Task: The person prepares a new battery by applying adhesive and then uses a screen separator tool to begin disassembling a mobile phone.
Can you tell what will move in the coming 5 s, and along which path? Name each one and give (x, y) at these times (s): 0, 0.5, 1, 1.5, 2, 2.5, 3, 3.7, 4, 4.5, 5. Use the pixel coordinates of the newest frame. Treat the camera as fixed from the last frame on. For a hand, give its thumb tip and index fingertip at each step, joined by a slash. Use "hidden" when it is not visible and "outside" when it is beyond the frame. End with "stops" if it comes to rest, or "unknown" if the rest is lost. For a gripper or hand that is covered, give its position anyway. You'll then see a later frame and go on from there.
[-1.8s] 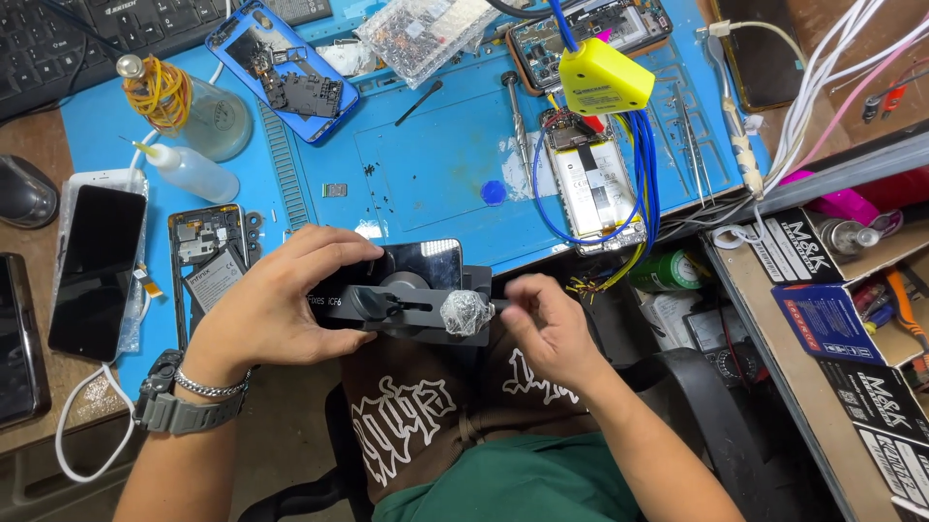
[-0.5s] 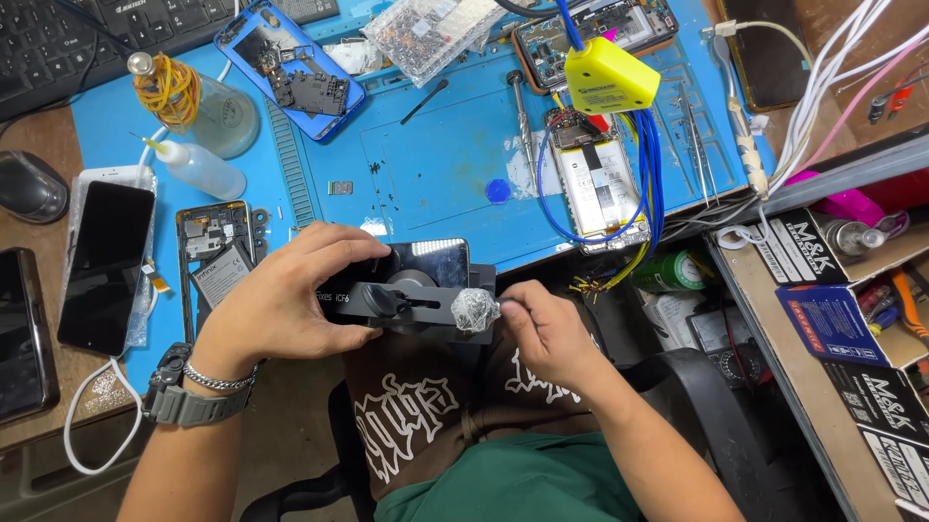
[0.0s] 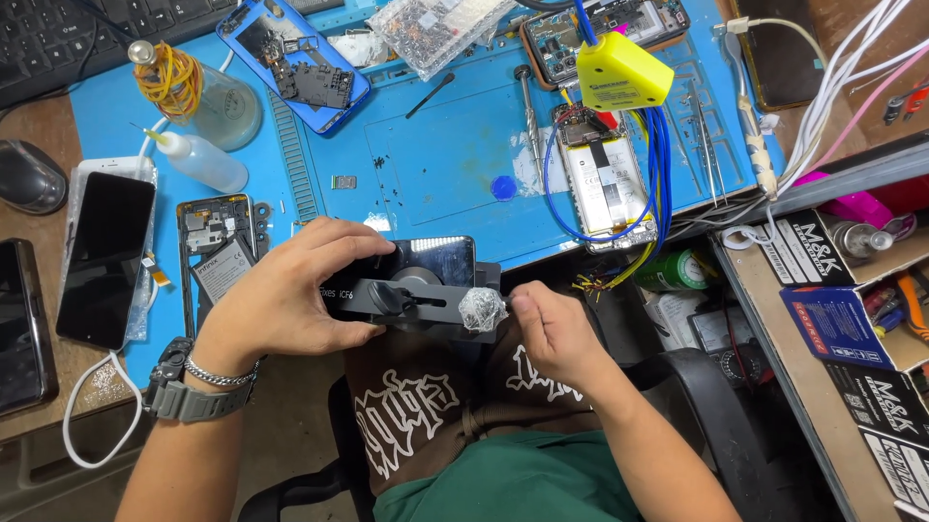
left hand: (374, 330)/(389, 251) (378, 330)/(392, 255) (386, 333)/(399, 258) (384, 338)/(398, 261) (385, 336)/(396, 261) (385, 336)/(396, 261) (381, 339)/(393, 262) (365, 353)/(389, 278) (367, 353)/(390, 274) (365, 344)/(389, 273) (392, 357)/(389, 273)
right hand: (521, 301)/(508, 310) (514, 304)/(508, 306) (519, 299)/(509, 320) (524, 295)/(509, 314) (519, 287)/(511, 335) (512, 314)/(505, 299) (500, 331)/(525, 269) (473, 323)/(466, 296) (471, 321)/(466, 292) (482, 316)/(469, 288) (481, 318)/(474, 284)

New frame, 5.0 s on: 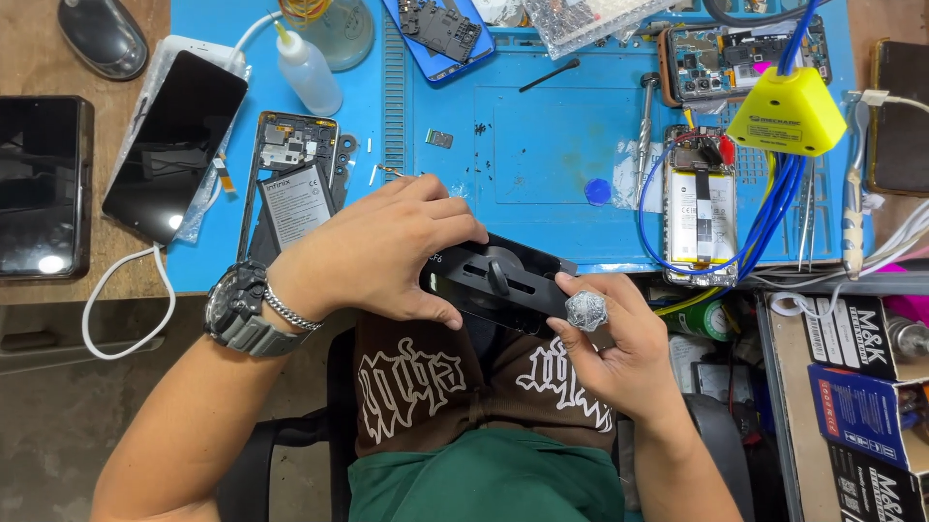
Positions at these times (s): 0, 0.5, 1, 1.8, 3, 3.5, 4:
black screen separator tool with clamped phone: (502, 284) (511, 282) (519, 261) (522, 257) (520, 258) (511, 255) (490, 251)
left hand: (460, 333)/(476, 247) (470, 320)/(498, 238) (489, 310)/(501, 216) (492, 301)/(493, 221) (494, 304)/(500, 218) (472, 287)/(494, 178) (348, 235)/(392, 164)
right hand: (558, 318)/(563, 282) (561, 315)/(565, 278) (567, 287)/(579, 236) (565, 280)/(575, 243) stops

